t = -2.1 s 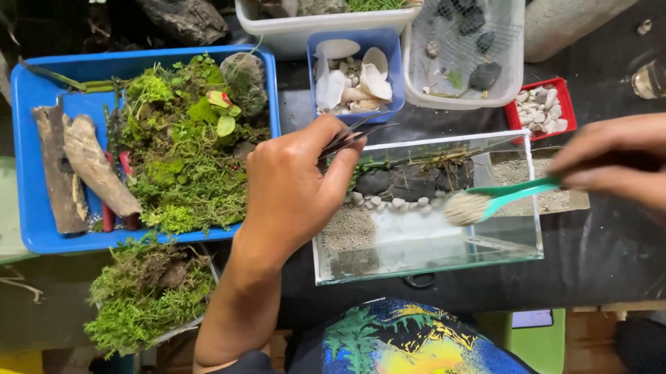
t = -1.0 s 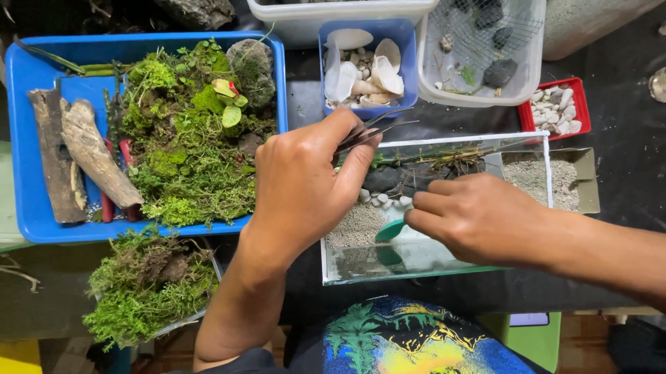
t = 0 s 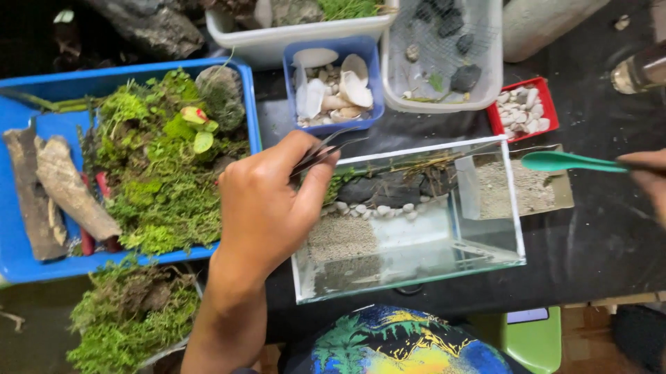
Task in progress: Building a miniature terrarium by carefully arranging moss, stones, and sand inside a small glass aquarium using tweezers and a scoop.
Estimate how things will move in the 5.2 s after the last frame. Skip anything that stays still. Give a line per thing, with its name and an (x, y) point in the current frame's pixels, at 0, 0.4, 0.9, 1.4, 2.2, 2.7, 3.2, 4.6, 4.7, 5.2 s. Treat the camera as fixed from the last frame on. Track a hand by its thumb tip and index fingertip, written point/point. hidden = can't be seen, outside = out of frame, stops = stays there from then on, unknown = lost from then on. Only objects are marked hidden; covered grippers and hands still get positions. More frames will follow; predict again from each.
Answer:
green plastic scoop: (572, 162) (557, 188) (543, 191) (556, 185) (567, 182) (546, 186) (513, 193) (374, 209) (374, 212) hidden
right hand: (631, 164)/(616, 156) (613, 192)/(589, 182) (570, 186)/(558, 182) (586, 178)/(578, 172) (601, 179)/(592, 171) unknown

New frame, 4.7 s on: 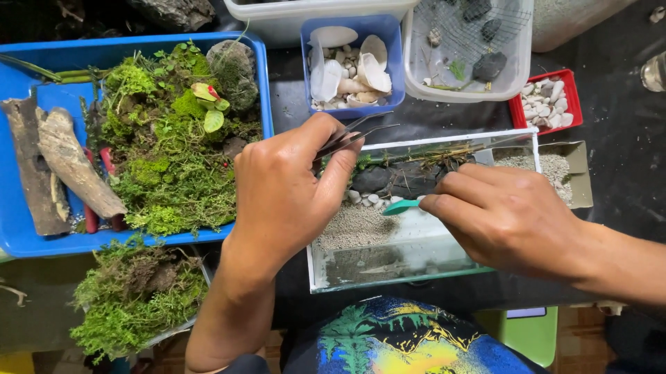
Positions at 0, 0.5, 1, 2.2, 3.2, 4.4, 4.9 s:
green plastic scoop: (403, 206) hidden hidden (434, 207) (441, 217) (518, 174) (518, 174)
curved metal tweezers: (343, 139) (343, 138) (340, 140) (342, 142) (345, 142) (529, 234) (484, 220)
left hand: (351, 143)/(339, 152) (352, 144)/(338, 153) (345, 147)/(333, 153) (347, 148)/(333, 158) (350, 151)/(337, 158) (584, 262)/(630, 191) (376, 255)/(361, 260)
right hand: (441, 199)/(433, 202) (477, 212)/(480, 221) (420, 215)/(439, 221) (455, 208)/(466, 218) (481, 211)/(500, 225) (539, 254)/(538, 233) (522, 239)/(513, 233)

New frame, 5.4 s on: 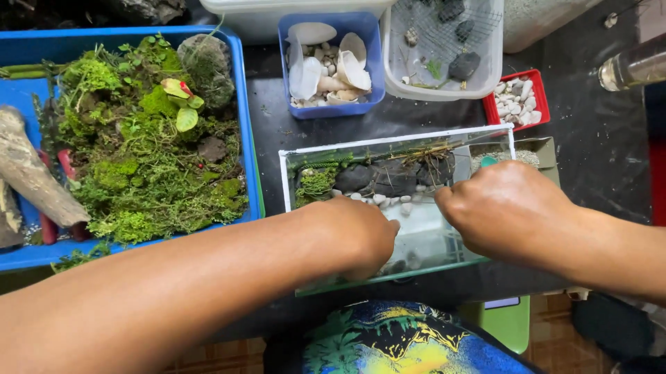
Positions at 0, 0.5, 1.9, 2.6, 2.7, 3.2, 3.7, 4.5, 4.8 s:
curved metal tweezers: (445, 206) (422, 200) (436, 196) (587, 190) (593, 182) (579, 178) (590, 97) (537, 92) (539, 93)
left hand: (358, 252)/(397, 230) (365, 250)/(412, 217) (374, 241)/(409, 213) (355, 247)/(349, 261) (346, 253)/(340, 262) (398, 232)/(407, 208) (329, 149)/(342, 128) (334, 53)/(339, 54) (333, 54)/(335, 61)
right hand: (481, 208)/(475, 213) (475, 207)/(468, 211) (500, 209)/(493, 216) (598, 208)/(583, 187) (604, 201)/(584, 184) (588, 193)/(587, 174) (599, 123)/(604, 98) (557, 113)/(557, 87) (560, 109)/(559, 86)

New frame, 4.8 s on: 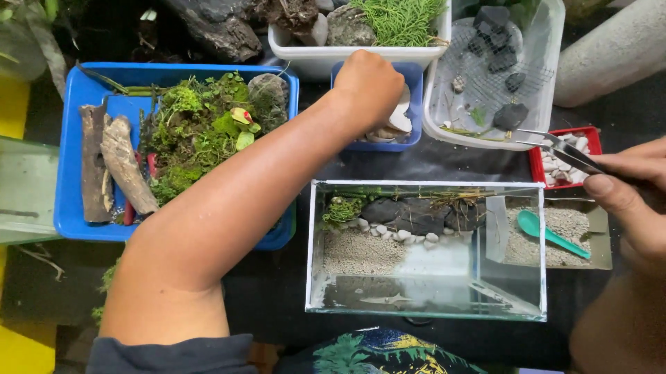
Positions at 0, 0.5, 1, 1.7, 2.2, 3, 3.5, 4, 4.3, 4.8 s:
curved metal tweezers: (575, 158) (570, 156) (537, 184) (483, 222) (466, 223) (410, 236) (413, 239) (413, 241) (411, 242) hidden
small white pebble: hidden hidden (416, 133) (413, 212) (386, 238) (386, 238) (386, 238) (386, 238) (386, 238) hidden
left hand: (378, 98)/(379, 104) (380, 112)/(379, 107) (410, 135)/(403, 141) (403, 216)/(404, 213) (389, 219)/(395, 218) (368, 242)/(370, 238) (371, 246)/(375, 242) (374, 247)/(376, 241) (371, 246)/(376, 242) (367, 246)/(369, 243)
right hand: (596, 177)/(599, 153) (590, 173)/(595, 151) (557, 186)/(560, 168) (501, 239)/(497, 225) (485, 239)/(487, 226) (459, 251)/(451, 254) (441, 248)/(449, 246) (440, 247)/(450, 249) (442, 246)/(451, 251) (421, 247)/(412, 246)

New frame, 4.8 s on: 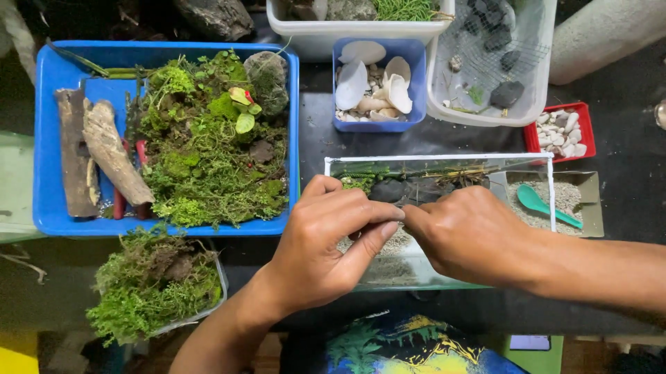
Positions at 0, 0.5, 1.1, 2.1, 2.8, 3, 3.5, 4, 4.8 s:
curved metal tweezers: hidden hidden hidden hidden hidden hidden hidden (414, 230) (428, 228)
right hand: (432, 226)/(424, 226) (428, 229)/(425, 238) (429, 231)/(422, 235) (426, 226)/(407, 217) (426, 225)/(403, 218) (428, 231)/(423, 234) (418, 234)/(427, 242) (435, 231)/(421, 222) (460, 226)/(458, 227)

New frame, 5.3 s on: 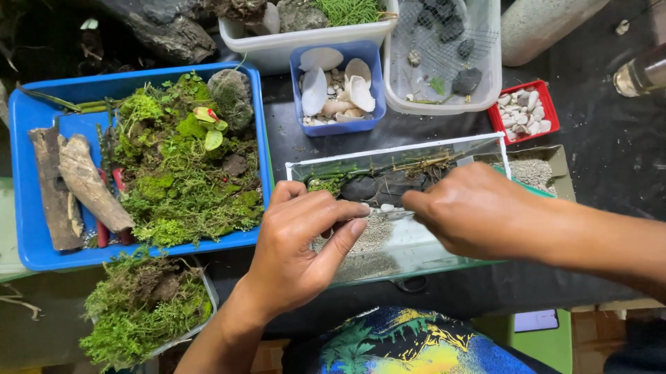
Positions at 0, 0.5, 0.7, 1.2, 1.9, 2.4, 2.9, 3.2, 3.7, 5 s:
curved metal tweezers: (401, 213) (435, 217) (498, 209) (528, 207) (525, 195) (530, 194) (529, 195) (530, 195) (530, 199) (539, 208)
flat bright green moss patch: (191, 126) (191, 126) (191, 126) (191, 126) (191, 126) (191, 126) (191, 126) (191, 126) (198, 126) (230, 173)
small plant with red and green leaves: (211, 126) (211, 126) (211, 126) (211, 126) (211, 126) (216, 146) (220, 178) (220, 178) (220, 178) hidden
left hand: (366, 223)/(367, 220) (368, 224)/(368, 221) (368, 226)/(368, 220) (200, 193)/(207, 179) (207, 155)/(189, 123) (230, 152)/(209, 137) (172, 135)/(187, 106) (191, 140)/(200, 109) (194, 132)/(185, 129) (239, 172)/(229, 151)
right hand: (438, 211)/(435, 212) (483, 212)/(474, 221) (504, 223)/(512, 213) (544, 206)/(539, 189) (551, 190)/(540, 179) (554, 186)/(544, 176) (554, 184)/(543, 175) (553, 186)/(543, 177) (555, 191)/(544, 182) (546, 213)/(546, 200)

